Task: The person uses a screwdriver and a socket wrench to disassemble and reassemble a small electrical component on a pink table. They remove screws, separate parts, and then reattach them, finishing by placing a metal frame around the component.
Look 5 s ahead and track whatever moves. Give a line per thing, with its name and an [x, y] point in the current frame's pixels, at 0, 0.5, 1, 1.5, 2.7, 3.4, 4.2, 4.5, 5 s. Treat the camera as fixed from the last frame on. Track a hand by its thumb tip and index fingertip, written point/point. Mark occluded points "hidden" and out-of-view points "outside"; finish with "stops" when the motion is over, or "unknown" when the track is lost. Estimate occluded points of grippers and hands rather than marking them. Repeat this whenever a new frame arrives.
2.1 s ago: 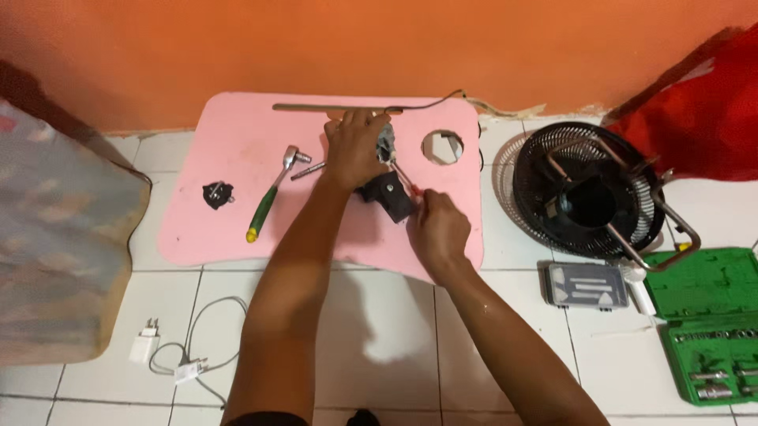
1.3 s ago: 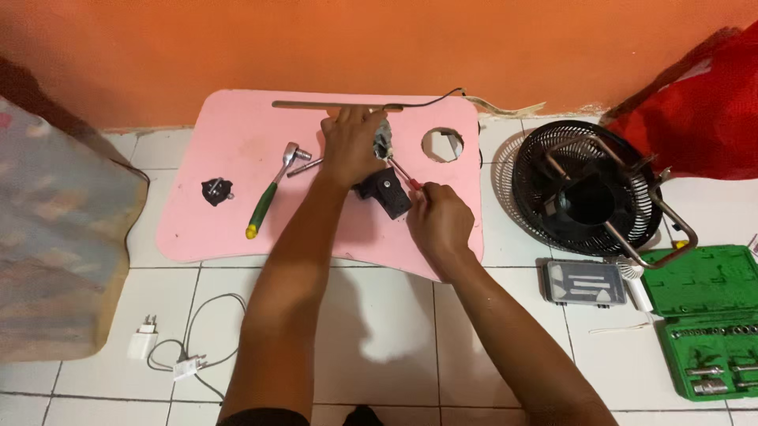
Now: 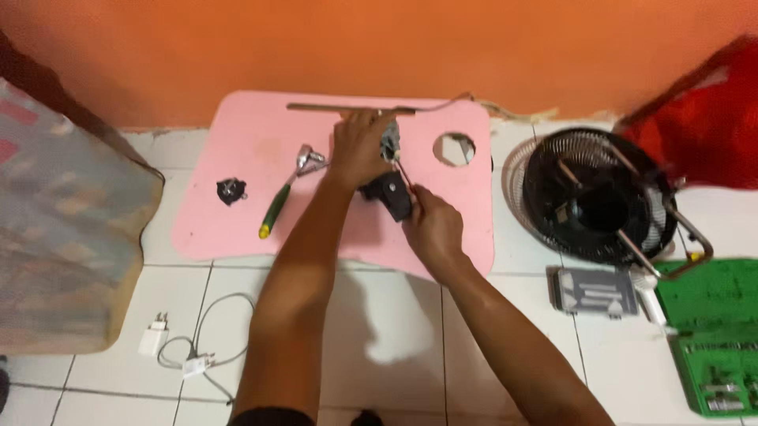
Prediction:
metal fan motor with black bracket: [384, 156] [382, 152] [381, 154] [384, 154] [367, 147] [383, 143] [384, 143] [385, 143] [409, 157]
red-handled screwdriver: [410, 187] [408, 177] [407, 183] [406, 182] [429, 201] [444, 214] stops
left hand: [388, 166]/[395, 112] [388, 164]/[391, 115] [385, 166]/[388, 116] [383, 167]/[391, 117] [368, 162]/[364, 177] [360, 175]/[351, 157] [354, 176]/[351, 152] [355, 175]/[352, 149] [371, 183]/[360, 163]
right hand: [415, 201]/[414, 193] [413, 197]/[413, 191] [414, 191]/[413, 190] [412, 185]/[400, 189] [427, 191]/[434, 191] [440, 134]/[433, 147] [421, 142]/[419, 143] [425, 141]/[432, 138] [417, 187]/[418, 116]

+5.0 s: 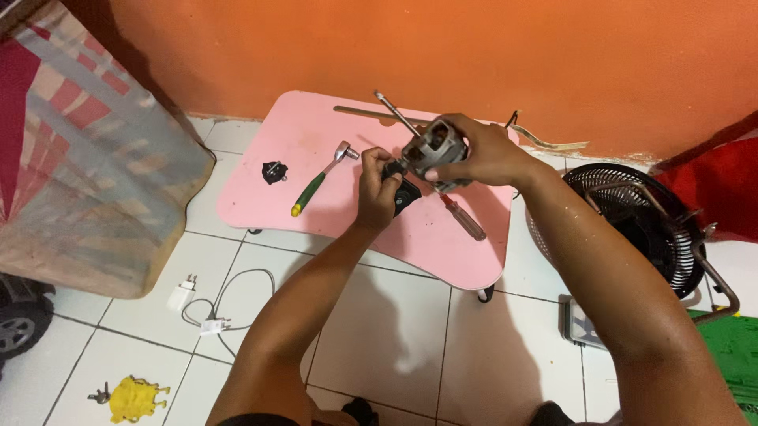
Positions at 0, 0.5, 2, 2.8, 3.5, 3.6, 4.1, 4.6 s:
metal fan motor with black bracket: [431, 156] [437, 167] [450, 175] [414, 148] [408, 151] [408, 151] [407, 156] [416, 148]
red-handled screwdriver: [455, 209] [455, 209] [455, 209] [451, 204] [457, 197] [457, 198] [446, 189] [472, 206]
left hand: [394, 176]/[388, 157] [401, 177]/[394, 158] [413, 179]/[407, 176] [382, 165]/[386, 173] [389, 164]/[385, 174] [389, 167]/[385, 178] [385, 165]/[381, 186] [392, 166]/[394, 175]
right hand: [433, 181]/[444, 121] [442, 183]/[443, 142] [449, 127]/[445, 130] [443, 199]/[454, 195] [455, 210]/[462, 199] [454, 208]/[462, 200] [439, 179]/[441, 177] [389, 202]/[414, 178]

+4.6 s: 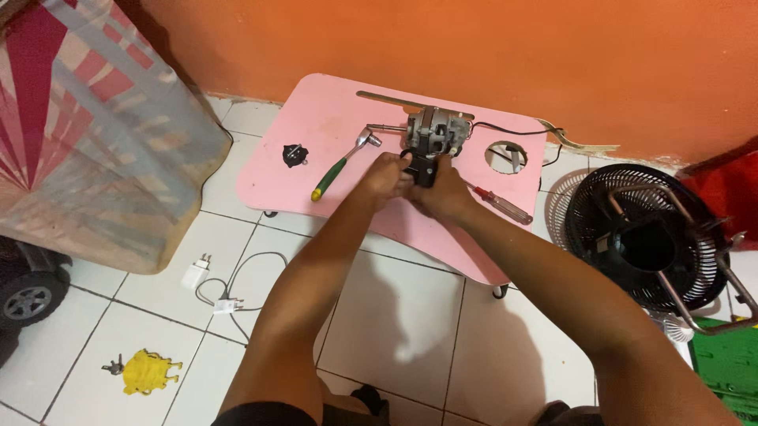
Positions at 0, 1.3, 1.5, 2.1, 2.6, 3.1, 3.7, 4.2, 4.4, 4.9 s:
metal fan motor with black bracket: [435, 137] [431, 136] [430, 140] [418, 122] [444, 150] [451, 155] [451, 156] [437, 154] [435, 153] [442, 150]
red-handled screwdriver: [491, 198] [491, 198] [485, 190] [496, 177] [491, 167] [493, 171] [507, 149] [437, 159] [433, 162] [437, 167]
left hand: [410, 154]/[411, 164] [431, 153]/[432, 153] [415, 162]/[424, 160] [413, 164]/[399, 148] [400, 173]/[404, 156] [407, 186]/[405, 163] [306, 166]/[308, 165] [312, 166]/[319, 160] [367, 154]/[374, 144] [408, 176]/[413, 167]
right hand: [407, 191]/[433, 167] [451, 164]/[443, 167] [485, 196]/[498, 189] [494, 182]/[501, 176] [494, 159]/[479, 166] [492, 166]/[483, 170] [503, 152]/[506, 149] [446, 164]/[451, 157] [442, 170]/[442, 160] [447, 178]/[447, 167]

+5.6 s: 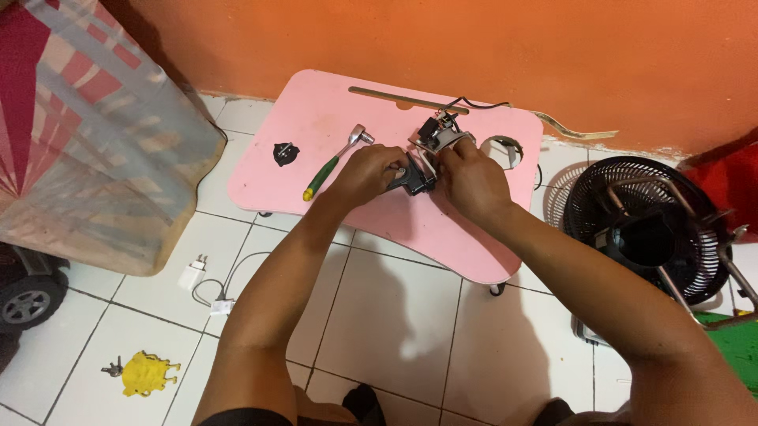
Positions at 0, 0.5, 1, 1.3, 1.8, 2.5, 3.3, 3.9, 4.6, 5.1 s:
metal fan motor with black bracket: [436, 146] [436, 145] [436, 146] [435, 146] [435, 143] [431, 143] [416, 110] stops
red-handled screwdriver: [430, 166] [429, 165] [427, 165] [426, 166] [428, 166] [449, 170] [464, 159] [443, 169] [437, 169] [434, 169]
left hand: [391, 173]/[402, 166] [399, 181]/[400, 171] [392, 199]/[400, 171] [391, 191]/[400, 172] [392, 192]/[397, 171] [404, 188]/[399, 170] [401, 146]/[389, 142] [389, 147]/[385, 144] stops
right hand: [442, 170]/[444, 161] [443, 169]/[443, 159] [443, 173]/[440, 161] [441, 175]/[440, 163] [440, 177]/[437, 163] [454, 186]/[456, 172] [475, 176]/[476, 161] [457, 184]/[454, 171] [447, 182]/[447, 172] [439, 185]/[442, 176]

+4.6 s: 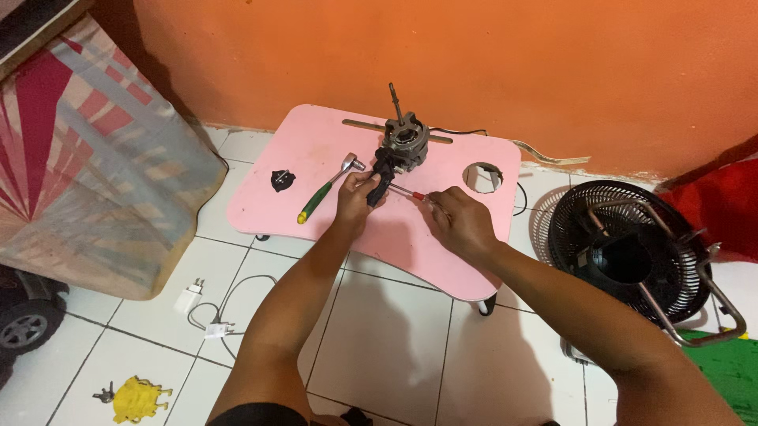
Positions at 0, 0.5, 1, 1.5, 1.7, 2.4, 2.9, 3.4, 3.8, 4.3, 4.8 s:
right hand: [429, 209]/[430, 200] [423, 211]/[426, 203] [420, 206]/[426, 208] [417, 196]/[417, 212] [413, 206]/[427, 206] [417, 199]/[407, 210] [409, 210]/[410, 200] [420, 209]/[411, 213] [421, 203]/[407, 208] [425, 205]/[415, 208] [424, 202]/[421, 198]

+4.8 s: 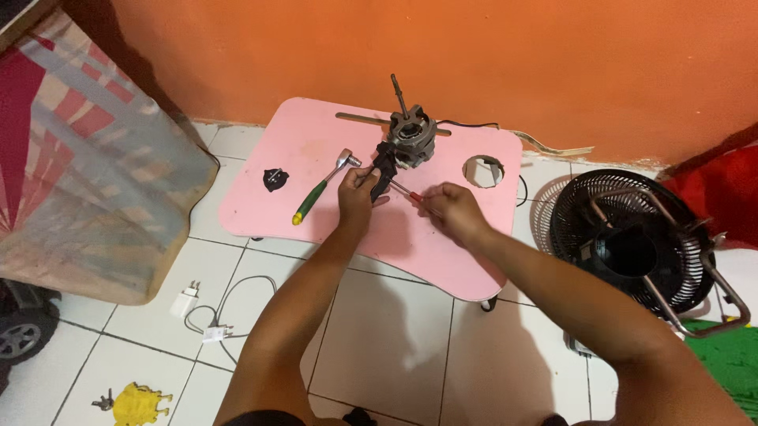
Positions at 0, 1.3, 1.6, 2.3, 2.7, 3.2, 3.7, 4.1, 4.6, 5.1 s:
metal fan motor with black bracket: [409, 141] [409, 140] [409, 137] [416, 140] [413, 140] [416, 142] [420, 145] stops
red-handled screwdriver: [418, 199] [417, 195] [418, 190] [421, 201] [426, 194] [436, 197] [475, 184] [453, 184] stops
left hand: [377, 171]/[378, 171] [376, 169]/[376, 168] [377, 170]/[377, 169] [383, 170]/[383, 168] [375, 172]/[379, 173] [383, 182]/[389, 173] [410, 190]/[412, 183] [420, 192]/[420, 188] stops
right hand: [430, 197]/[427, 193] [421, 191]/[410, 198] [423, 191]/[421, 187] [429, 193]/[416, 203] [428, 199]/[434, 195] [440, 203]/[443, 201] [458, 189]/[467, 188] [429, 198]/[432, 191] stops

